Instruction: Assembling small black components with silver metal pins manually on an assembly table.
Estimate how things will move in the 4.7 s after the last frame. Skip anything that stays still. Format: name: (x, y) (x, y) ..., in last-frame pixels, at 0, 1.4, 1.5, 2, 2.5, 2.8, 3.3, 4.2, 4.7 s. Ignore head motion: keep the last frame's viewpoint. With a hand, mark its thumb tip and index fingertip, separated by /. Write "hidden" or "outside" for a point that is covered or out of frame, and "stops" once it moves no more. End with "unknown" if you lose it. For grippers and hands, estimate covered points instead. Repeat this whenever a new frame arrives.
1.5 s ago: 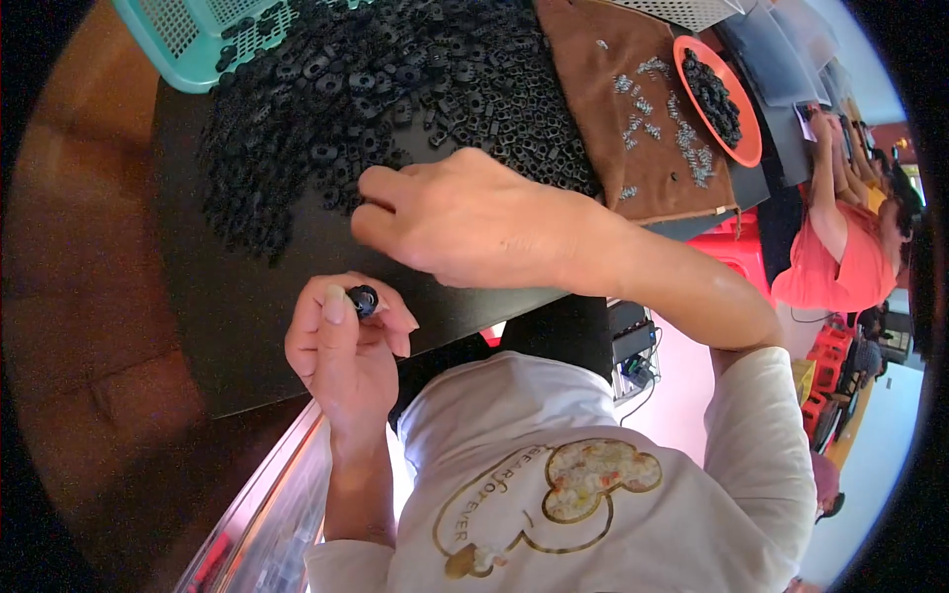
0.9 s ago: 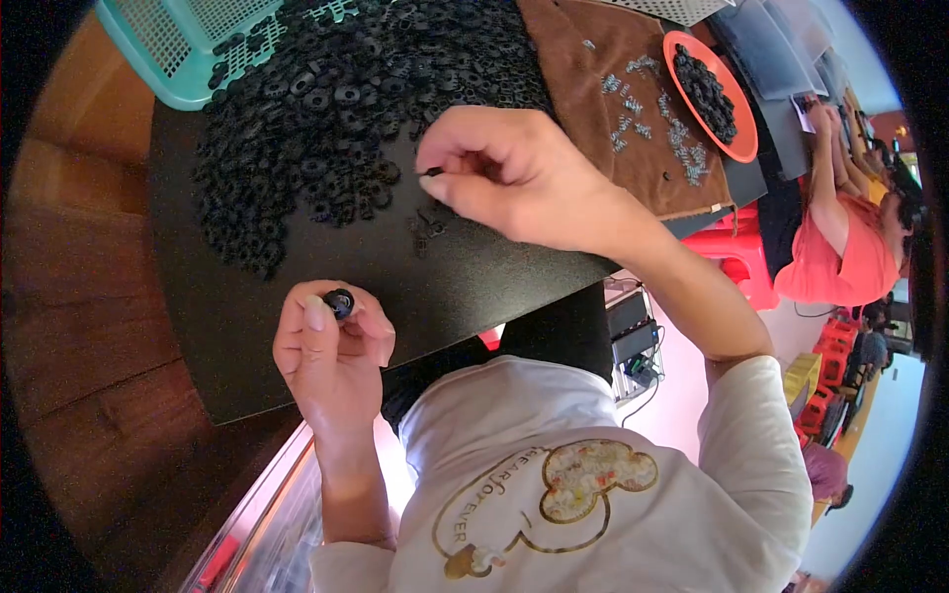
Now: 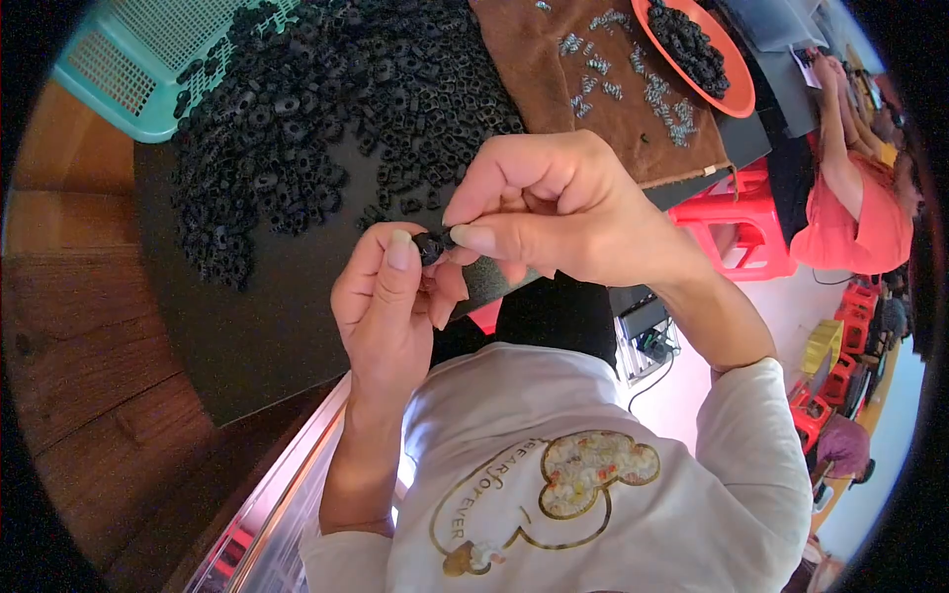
round black plastic housing: (427, 248) (450, 254) (457, 255) (461, 273) (463, 282) (454, 283) hidden hidden hidden
left hand: (389, 236)/(431, 242) (428, 255)/(452, 247) (440, 259)/(464, 251) (446, 271)/(477, 274) (442, 274)/(478, 273) (425, 286)/(454, 252) (414, 278)/(442, 250) (422, 269)/(468, 281) (481, 290)/(496, 299)
right hand: (472, 241)/(460, 232) (474, 252)/(472, 245) (478, 247)/(469, 233) (477, 257)/(485, 273) (484, 307)/(482, 246) (472, 297)/(473, 250) (480, 298)/(495, 268) (724, 63)/(721, 52) (525, 155)/(501, 127)

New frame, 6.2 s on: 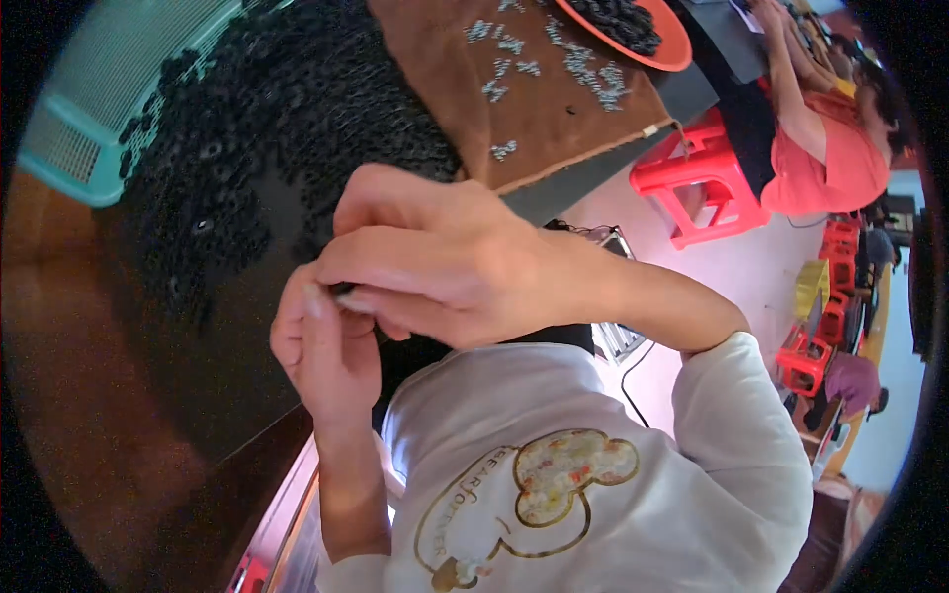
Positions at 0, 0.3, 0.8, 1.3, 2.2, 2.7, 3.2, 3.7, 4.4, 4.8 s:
round black plastic housing: (340, 289) (350, 292) (366, 291) (373, 290) (361, 287) (348, 296) (364, 296) (365, 299) (329, 288) (268, 319)
small silver metal spring: hidden hidden hidden hidden (372, 270) (361, 286) (359, 287) (367, 294) (303, 307) (271, 314)
left hand: (314, 309)/(358, 251) (322, 311)/(350, 280) (339, 297)/(370, 289) (350, 302)/(380, 289) (329, 301)/(362, 279) (310, 301)/(351, 283) (324, 295)/(359, 284) (327, 297)/(365, 289) (290, 290)/(328, 272) (232, 332)/(271, 310)
right hand: (373, 290)/(331, 273) (388, 298)/(363, 272) (533, 98)/(528, 84) (515, 119)/(516, 102) (388, 256)/(383, 251) (402, 304)/(380, 284) (389, 282)/(392, 275) (390, 286)/(413, 282) (339, 279)/(337, 257) (425, 220)/(420, 203)

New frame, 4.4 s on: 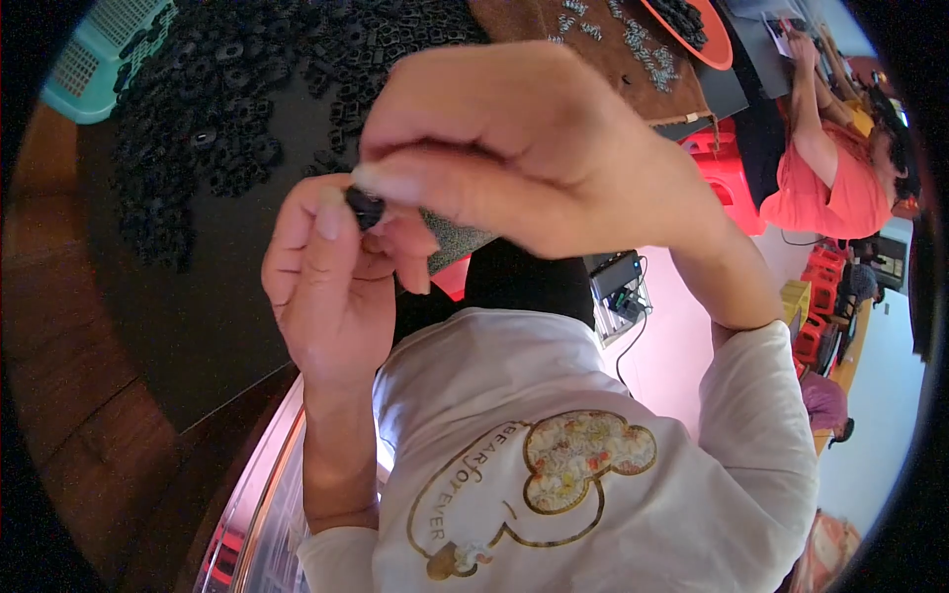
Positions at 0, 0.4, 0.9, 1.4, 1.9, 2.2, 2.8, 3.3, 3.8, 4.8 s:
round black plastic housing: (363, 206) (280, 235) (350, 219) (351, 224) (400, 210) (404, 213) (400, 206) (410, 209) (411, 214) (432, 221)
small silver metal spring: (332, 222) (285, 229) (356, 215) (358, 220) hidden hidden hidden hidden hidden hidden
small black plastic insert: hidden hidden hidden hidden (431, 161) (421, 175) (421, 184) (421, 193) hidden hidden
left hand: (311, 203)/(364, 186) (229, 248)/(283, 226) (305, 215)/(353, 207) (311, 221)/(352, 211) (355, 205)/(400, 200) (360, 201)/(404, 200) (353, 197)/(398, 195) (374, 198)/(407, 206) (381, 203)/(409, 212) (415, 228)/(433, 233)
right hand: (399, 182)/(396, 158) (483, 147)/(482, 127) (442, 163)/(452, 142) (409, 170)/(389, 144) (448, 187)/(422, 170) (455, 190)/(430, 171) (454, 184)/(442, 172) (448, 198)/(453, 196) (444, 205)/(462, 204) (469, 262)/(476, 204)

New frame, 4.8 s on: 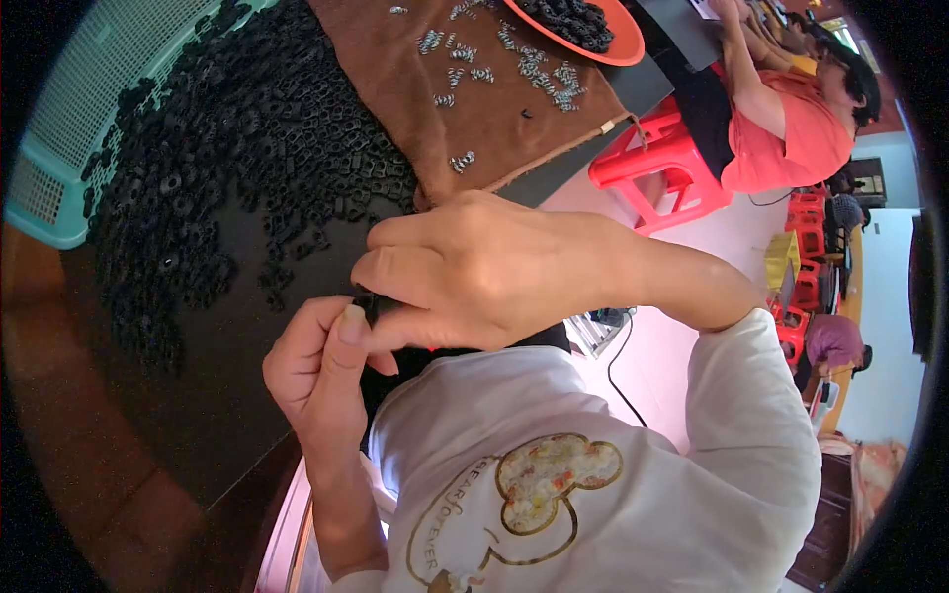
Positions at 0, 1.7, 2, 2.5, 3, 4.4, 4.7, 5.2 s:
round black plastic housing: (365, 308) (506, 93) hidden hidden hidden hidden hidden hidden
round black plastic housing: hidden hidden hidden hidden hidden (303, 223) (359, 247) (368, 299)
left hand: (352, 317)/(372, 314) (360, 298)/(397, 305) (356, 302)/(397, 311) (356, 305)/(394, 313) (369, 301)/(400, 308) (340, 307)/(371, 308) (309, 299)/(350, 288) (320, 299)/(361, 268)
right hand: (400, 337)/(394, 288) (498, 147)/(506, 98) (593, 4)/outside (579, 5)/outside (470, 46)/(457, 17) (330, 235)/(315, 209) (392, 251)/(368, 225) (422, 321)/(418, 284)

